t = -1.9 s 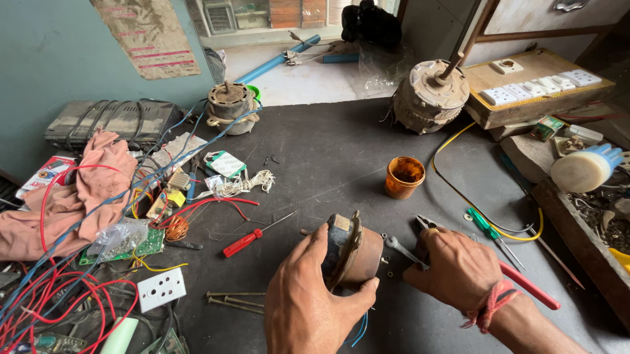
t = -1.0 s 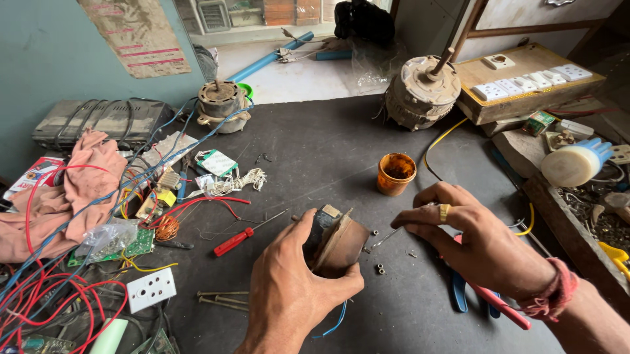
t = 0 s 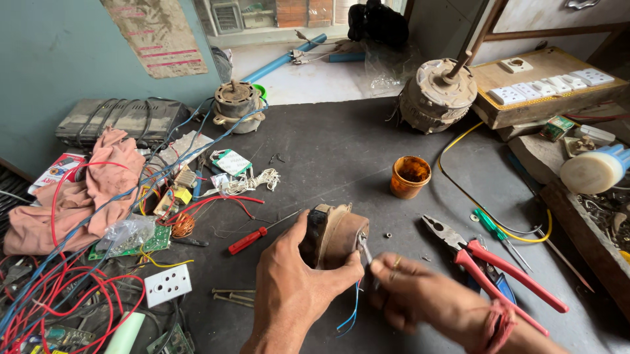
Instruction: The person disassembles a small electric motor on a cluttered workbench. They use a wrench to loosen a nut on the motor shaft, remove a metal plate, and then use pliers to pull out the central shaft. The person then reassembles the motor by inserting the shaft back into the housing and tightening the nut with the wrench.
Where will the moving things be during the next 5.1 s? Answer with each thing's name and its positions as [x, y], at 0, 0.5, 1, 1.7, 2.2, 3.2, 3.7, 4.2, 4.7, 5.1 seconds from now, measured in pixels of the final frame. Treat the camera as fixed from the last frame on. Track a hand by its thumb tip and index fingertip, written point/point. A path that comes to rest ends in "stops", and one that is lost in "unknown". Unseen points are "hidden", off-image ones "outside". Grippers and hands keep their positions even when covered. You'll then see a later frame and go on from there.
small electric motor with black and rusty housing: [335, 237] [351, 239] [358, 235] [356, 237] [356, 240] [358, 239] [358, 240] [358, 241] [357, 242] [334, 237]
small silver wrench: [368, 259] [393, 248] [410, 226] [432, 229] [419, 225] [417, 228] [419, 229] [410, 225] [399, 240] [374, 251]
left hand: [359, 255]/[298, 211] [358, 277]/[323, 209] [382, 269]/[328, 206] [384, 257]/[329, 208] [388, 261]/[332, 208] [386, 270]/[330, 214] [386, 268]/[330, 213] [384, 270]/[330, 213] [384, 271]/[330, 214] [369, 252]/[306, 214]
right hand: [378, 269]/[378, 288] [398, 248]/[393, 263] [420, 249]/[416, 240] [445, 232]/[433, 219] [434, 223]/[420, 207] [433, 222]/[425, 221] [427, 233]/[416, 227] [423, 219]/[408, 201] [410, 226]/[402, 230] [382, 248]/[383, 283]

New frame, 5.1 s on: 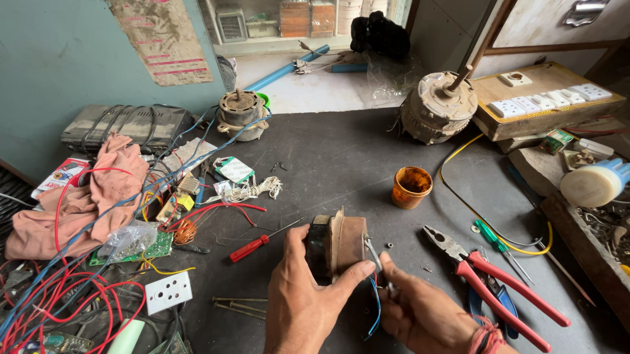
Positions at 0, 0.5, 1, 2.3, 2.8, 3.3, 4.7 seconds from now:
small electric motor with black and rusty housing: [338, 246] [351, 248] [363, 257] [341, 257] [349, 267] [350, 268] [386, 271]
small silver wrench: [377, 261] [393, 269] [440, 235] [421, 220] stops
long metal bolt: [241, 300] [241, 300] [241, 300] [241, 300] [241, 300] [274, 307] [276, 267]
left hand: [373, 261]/[310, 223] [380, 274]/[326, 225] [388, 292]/[341, 237] [371, 263]/[307, 234] [268, 280]/[258, 272] [277, 304]/[264, 293] [295, 269]/[297, 260]
right hand: [385, 258]/[385, 293] [396, 271]/[397, 296] [444, 215]/[438, 225] [370, 315]/[371, 231] [375, 316]/[373, 235] [363, 319]/[367, 233] [399, 303]/[399, 233]

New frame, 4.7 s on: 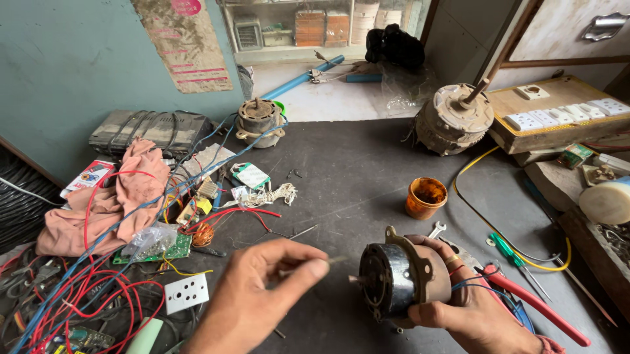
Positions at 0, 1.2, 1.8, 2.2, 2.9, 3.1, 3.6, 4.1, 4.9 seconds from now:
small electric motor with black and rusty housing: [404, 278] [404, 274] [406, 269] [402, 268] [399, 266] [397, 265] [385, 269] [377, 273] [382, 274]
long metal bolt: [320, 264] [343, 268] [372, 253] [386, 256] hidden hidden hidden hidden hidden
left hand: [317, 271]/[318, 263] [352, 276]/[350, 269] [368, 257]/[362, 260] [364, 247]/[356, 234] [358, 255]/[356, 254] [359, 256]/[355, 245] [342, 259]/[340, 249] [335, 264]/[331, 257] [349, 255]/[341, 254]
right hand: [417, 311]/[416, 242] [411, 317]/[415, 240] [403, 309]/[419, 230] [395, 303]/[421, 230] [389, 303]/[424, 229] [386, 303]/[420, 228] [374, 304]/[408, 236] [367, 313]/[391, 226] [371, 316]/[385, 234]

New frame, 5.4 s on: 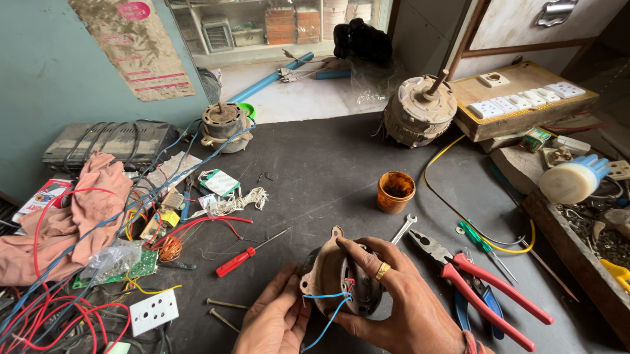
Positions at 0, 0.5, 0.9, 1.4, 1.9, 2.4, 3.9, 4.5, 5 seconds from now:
small electric motor with black and rusty housing: [342, 277] [338, 277] [338, 280] [336, 278] [336, 272] [334, 267] [336, 260] [352, 271] [352, 274]
red-handled pliers: [460, 269] [460, 269] [460, 269] [460, 269] [460, 269] [454, 270] [403, 299] stops
blue-handled wire stripper: [475, 295] [475, 295] [475, 295] [475, 295] [475, 295] [477, 289] [494, 315] stops
left hand: [292, 285]/[294, 265] [292, 276]/[297, 269] [295, 270]/[299, 278] [294, 278]/[299, 270] [354, 289]/[322, 264] [351, 276]/[322, 262] [335, 276]/[319, 253] [306, 290]/[309, 273] [312, 295]/[298, 254]
right hand: [341, 326]/[341, 237] [338, 325]/[338, 240] [338, 329]/[334, 238] [333, 328]/[334, 236] [349, 313]/[359, 213] [453, 293]/[465, 256] [397, 304]/[416, 228] [370, 310]/[374, 235] [368, 314]/[367, 233]

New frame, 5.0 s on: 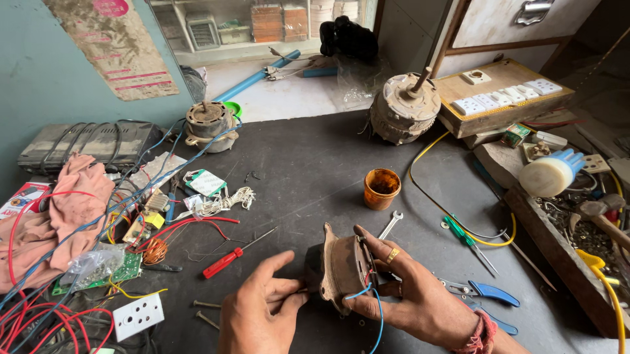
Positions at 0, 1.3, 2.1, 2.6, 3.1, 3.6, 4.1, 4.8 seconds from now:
small electric motor with black and rusty housing: [341, 268] [306, 261] [307, 275] [334, 252] [311, 273] [310, 281] [328, 282] [328, 277]
long metal bolt: [304, 290] [336, 243] [336, 243] [336, 243] [339, 234] [383, 218] [352, 238] [347, 235]
left hand: [301, 290]/[288, 250] [339, 255]/[275, 248] [303, 254]/[282, 303] [328, 283]/[279, 285] [344, 303]/[297, 236] [341, 307]/[284, 253] [360, 310]/[305, 262] [363, 305]/[310, 255]
right hand: [356, 306]/[355, 228] [336, 346]/[345, 323] [351, 276]/[341, 261] [376, 258]/[366, 247] [364, 272]/[356, 243] [398, 228]/[383, 225] [385, 237]/[397, 217] [365, 245]/[364, 236]

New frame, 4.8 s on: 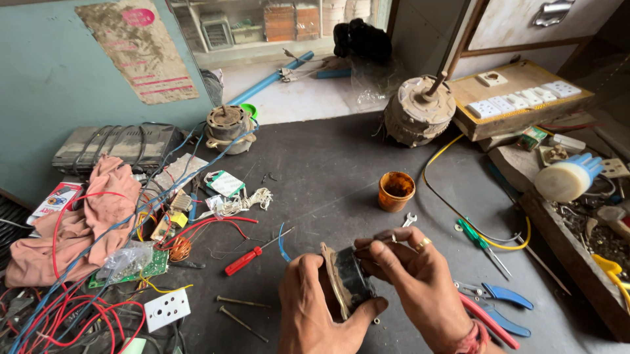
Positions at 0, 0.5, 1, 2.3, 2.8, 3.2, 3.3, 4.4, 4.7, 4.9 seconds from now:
small electric motor with black and rusty housing: [344, 280] [338, 282] [338, 284] [347, 280] [345, 286] [346, 295] [345, 295] [352, 293] stops
long metal bolt: [371, 245] [353, 243] [343, 251] [361, 250] [353, 257] [343, 267] [339, 269] [362, 265] [361, 267] [356, 269]
left hand: [378, 308]/[325, 258] [371, 312]/[315, 252] [372, 316]/[304, 270] [370, 313]/[321, 254] [362, 316]/[318, 260] [359, 332]/[325, 261] [361, 332]/[325, 260] [374, 325]/[327, 261] stops
right hand: [380, 250]/[379, 241] [382, 245]/[380, 241] [381, 244]/[373, 243] [400, 246]/[391, 242] [393, 245]/[388, 251] [376, 256]/[389, 284] [373, 258]/[385, 286] [404, 260]/[395, 262] [402, 259]/[393, 263] [398, 258]/[386, 264]

